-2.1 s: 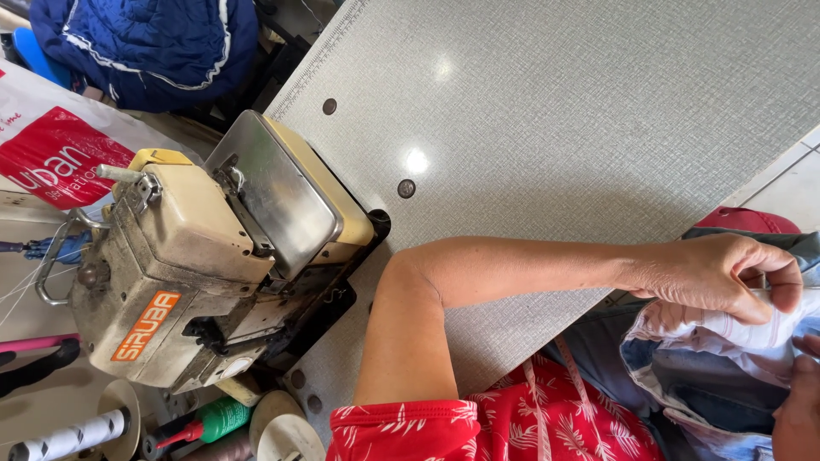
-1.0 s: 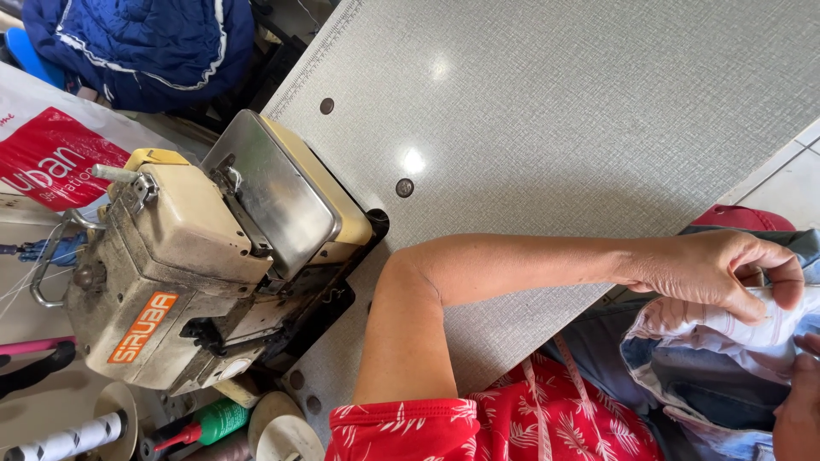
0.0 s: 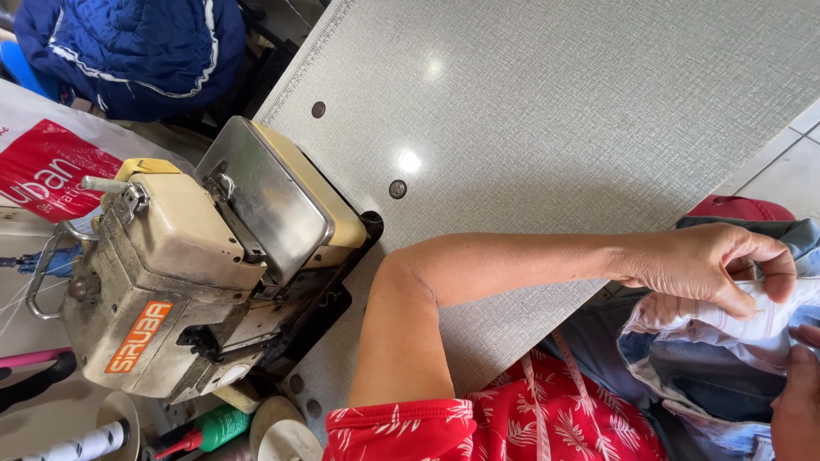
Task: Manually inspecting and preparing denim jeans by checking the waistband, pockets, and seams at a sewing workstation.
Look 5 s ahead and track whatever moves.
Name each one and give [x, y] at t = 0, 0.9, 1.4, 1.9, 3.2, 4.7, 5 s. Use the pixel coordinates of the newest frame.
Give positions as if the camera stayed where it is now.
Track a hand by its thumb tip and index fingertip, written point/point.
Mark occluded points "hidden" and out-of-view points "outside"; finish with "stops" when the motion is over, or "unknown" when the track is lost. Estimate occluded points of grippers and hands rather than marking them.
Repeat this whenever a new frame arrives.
right hand: [807, 347]/[795, 329] [806, 348]/[795, 331] [808, 347]/[797, 331] [805, 345]/[791, 331] [804, 347]/[794, 332] outside/[811, 342] [785, 354]/[776, 343]

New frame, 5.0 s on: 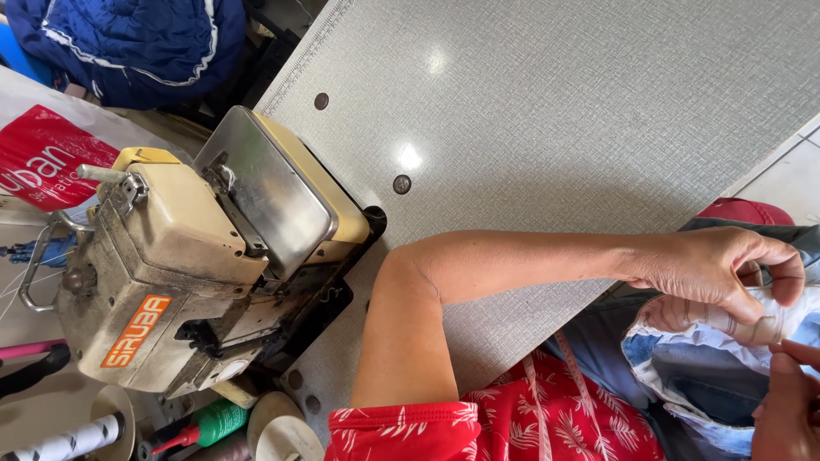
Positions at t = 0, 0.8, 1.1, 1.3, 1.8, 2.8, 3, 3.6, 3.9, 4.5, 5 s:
light blue denim jeans: [715, 366] [714, 366] [714, 367] [714, 367] [714, 365] outside outside outside [764, 339] [697, 357] [697, 359]
small red-handled thread snips: hidden hidden hidden hidden hidden [806, 357] [786, 351] outside [791, 373] [726, 403] [791, 379]
left hand: [748, 316]/[782, 307] [752, 309]/[781, 307] [775, 330]/[785, 307] [757, 317]/[785, 307] [762, 309]/[786, 301] [804, 304]/[801, 299] [796, 302]/[800, 298] [791, 295]/[793, 286] [771, 296]/[790, 283] [769, 305]/[784, 299] [762, 304]/[776, 294]
right hand: [786, 353]/[777, 342] [775, 348]/[774, 339] [777, 349]/[770, 339] [775, 348]/[771, 339] [774, 346]/[772, 337] [770, 318]/[780, 329] [764, 321]/[772, 323] [794, 342]/[805, 347] [784, 321]/[785, 333] [786, 339]/[761, 360] [759, 332]/[753, 331]

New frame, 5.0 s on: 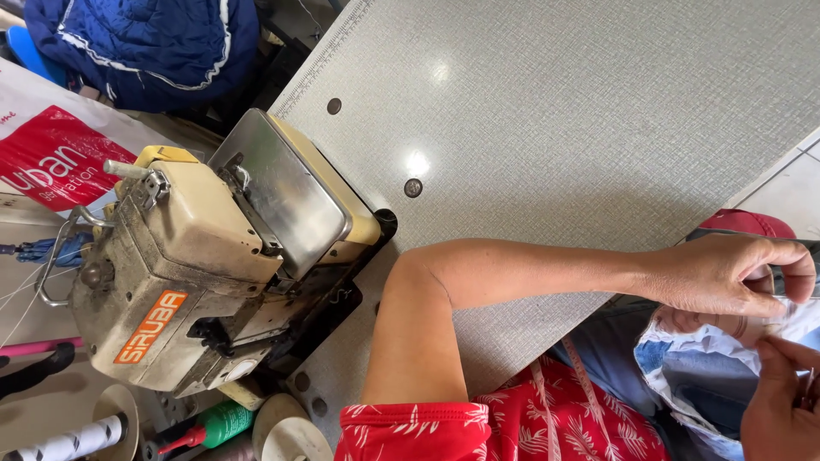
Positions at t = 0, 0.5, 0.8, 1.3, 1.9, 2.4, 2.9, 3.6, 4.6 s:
light blue denim jeans: [712, 369] [704, 366] [721, 347] outside outside outside outside [746, 355] outside
small red-handled thread snips: [807, 391] [767, 403] [736, 412] outside [806, 360] outside hidden hidden outside
left hand: [779, 313]/[793, 304] [782, 311]/[788, 306] [771, 299]/[796, 294] [772, 310]/[798, 291] [800, 307]/[799, 295] [788, 302]/[797, 291] [784, 348]/[805, 294] [800, 286]/[815, 287] [776, 321]/[752, 325]
right hand: [773, 343]/[767, 342] [786, 348]/[765, 368] [770, 352]/[764, 371] [747, 356]/[753, 353] [757, 325]/[773, 324] [742, 361]/[748, 380] outside [748, 404]/[761, 373] [793, 370]/[804, 359]

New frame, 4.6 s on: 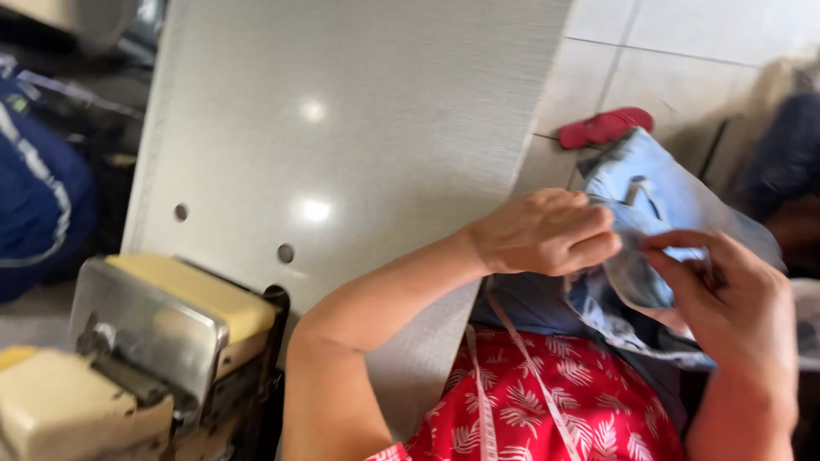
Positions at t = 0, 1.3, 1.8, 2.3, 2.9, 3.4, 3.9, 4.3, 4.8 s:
light blue denim jeans: [660, 224] [611, 283] [636, 264] [729, 275] [768, 301] [794, 267] outside [790, 220] [708, 238]
small red-handled thread snips: [709, 271] hidden hidden hidden hidden outside hidden hidden hidden
left hand: [609, 229]/[594, 241] [621, 236]/[626, 248] [635, 237]/[638, 207] [620, 223]/[626, 224] [707, 99]/[717, 103] [774, 77]/[757, 65] [818, 190]/[783, 222] [690, 67]/[684, 95] [644, 42]/[655, 39]

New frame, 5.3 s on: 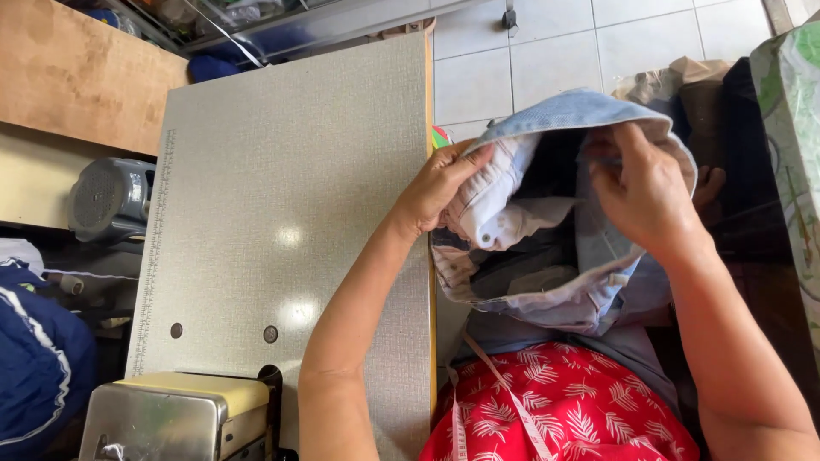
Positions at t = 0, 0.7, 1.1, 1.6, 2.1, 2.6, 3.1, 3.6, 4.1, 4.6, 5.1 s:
light blue denim jeans: [564, 218] [583, 246] [575, 247] [569, 231] [569, 225] [566, 227] [562, 226] [569, 227] [559, 226] [569, 235] [573, 236]
left hand: [491, 152]/[506, 154] [499, 267]/[513, 262] [518, 236]/[516, 231] [518, 239]/[521, 234] [514, 251]/[521, 239] [502, 226]/[497, 239] [505, 239]/[510, 236] [521, 241]/[521, 236] [464, 180]/[477, 180] [512, 222]/[534, 236] [520, 229]/[530, 232]
right hand: [607, 168]/[598, 140] [515, 194]/[519, 175] [524, 217]/[524, 197] [547, 239]/[541, 223] [554, 252]/[548, 238] [543, 283]/[544, 280] [538, 285]/[542, 283] [526, 312]/[523, 287] [543, 305]/[544, 298] [586, 183]/[584, 189] [589, 180]/[594, 148]

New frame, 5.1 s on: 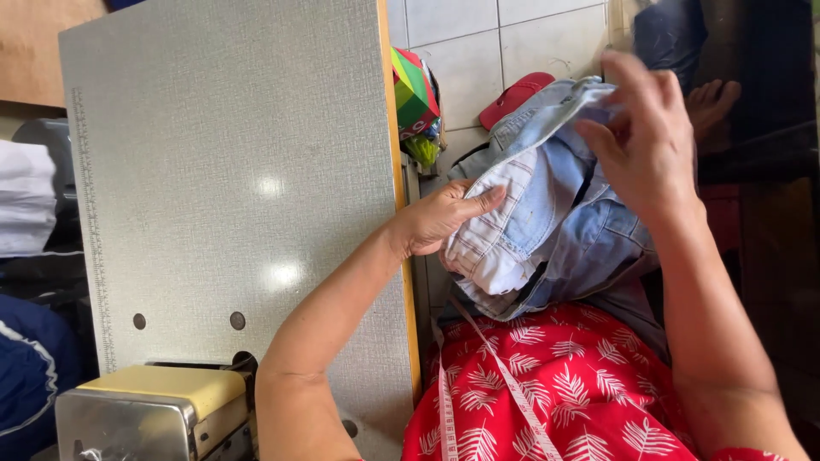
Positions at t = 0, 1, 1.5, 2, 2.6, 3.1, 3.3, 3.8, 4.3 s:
light blue denim jeans: [564, 199] [569, 200] [577, 191] [619, 208] [575, 213] [569, 219] [577, 223] [631, 255] [638, 146]
left hand: [501, 193]/[513, 194] [534, 192]/[536, 184] [523, 258]/[539, 223] [443, 57]/[473, 65] [432, 135]/[417, 145] [416, 118]/[444, 123] [421, 107]/[456, 120] [648, 181]/[647, 179] unknown
right hand: [584, 126]/[593, 86] [539, 128]/[521, 106] [678, 89]/[676, 78] [684, 305]/[698, 273] [486, 310]/[487, 306] [482, 309]/[486, 305] [484, 321]/[488, 313] [715, 176]/[684, 91] outside

